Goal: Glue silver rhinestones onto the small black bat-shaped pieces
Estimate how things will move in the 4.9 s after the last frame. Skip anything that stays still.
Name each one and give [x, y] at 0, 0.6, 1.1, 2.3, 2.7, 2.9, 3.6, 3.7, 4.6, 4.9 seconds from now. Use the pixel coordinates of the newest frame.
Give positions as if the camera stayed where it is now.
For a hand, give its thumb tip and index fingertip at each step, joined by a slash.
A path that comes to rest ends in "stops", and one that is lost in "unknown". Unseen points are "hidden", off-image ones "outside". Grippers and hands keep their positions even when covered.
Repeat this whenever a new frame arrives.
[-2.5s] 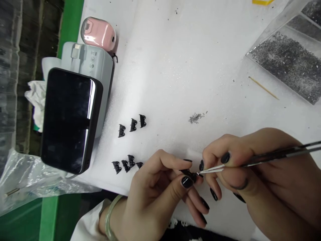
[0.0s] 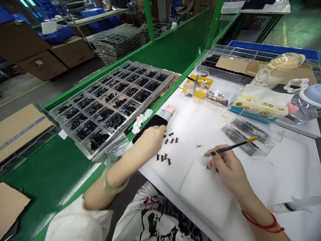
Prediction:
metal tweezers with yellow end: [232, 147] [231, 152] [228, 152] [225, 158] [224, 160] [225, 160] [223, 156] [223, 155] [221, 152] [231, 155]
small black bat-shaped piece: [158, 157] [161, 159] [160, 160] [195, 167] stops
right hand: [211, 148]/[212, 152] [209, 153]/[211, 156] [207, 155]/[210, 159] [203, 163]/[209, 168] [201, 164]/[208, 167] [200, 164]/[208, 167] [203, 162]/[208, 166] [203, 161]/[208, 166] [205, 156]/[209, 160] [210, 151]/[214, 152]

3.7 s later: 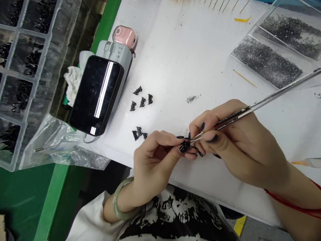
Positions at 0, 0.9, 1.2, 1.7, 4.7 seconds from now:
metal tweezers with yellow end: [256, 106] [247, 100] [268, 100] [255, 92] outside
small black bat-shaped piece: [186, 143] [185, 140] [182, 141] [183, 143] [189, 151]
left hand: [185, 146]/[186, 144] [185, 143]/[183, 139] [186, 146]/[183, 143] [184, 154]/[185, 140] [176, 150]/[174, 150]
right hand: [199, 131]/[212, 139] [204, 117]/[214, 124] [213, 102]/[221, 104] [208, 100]/[211, 101] [269, 126]/[263, 130]

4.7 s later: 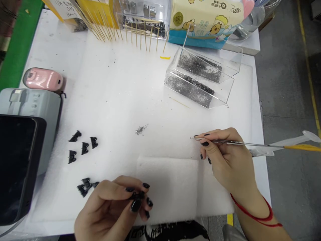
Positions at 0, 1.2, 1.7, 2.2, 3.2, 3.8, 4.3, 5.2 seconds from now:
metal tweezers with yellow end: [256, 145] [257, 139] [258, 138] [239, 154] [189, 194] [185, 175] [187, 171] [189, 161]
small black bat-shaped piece: [139, 195] [140, 198] [140, 194] [141, 190] [142, 189] [143, 189] [144, 190] [146, 189]

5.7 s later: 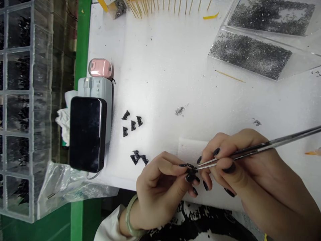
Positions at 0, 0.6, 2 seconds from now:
metal tweezers with yellow end: [266, 145] [266, 144] [262, 138]

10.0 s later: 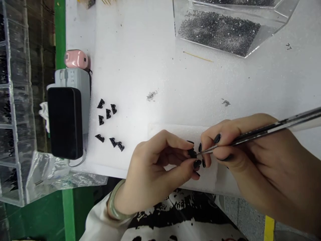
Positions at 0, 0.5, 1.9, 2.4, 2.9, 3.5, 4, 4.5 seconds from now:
metal tweezers with yellow end: [268, 129] [262, 111] [254, 118] [257, 117] [271, 106] hidden hidden hidden
left hand: [198, 163]/[187, 153] [191, 163]/[195, 151] [191, 166]/[196, 153] [191, 167]/[197, 154] [185, 161]/[204, 163] [177, 184]/[190, 196] [148, 187]/[148, 205] [136, 196]/[137, 216]
right hand: [212, 143]/[221, 150] [212, 134]/[214, 143] [212, 133]/[210, 138] [213, 135]/[211, 142] [210, 134]/[210, 142] unknown

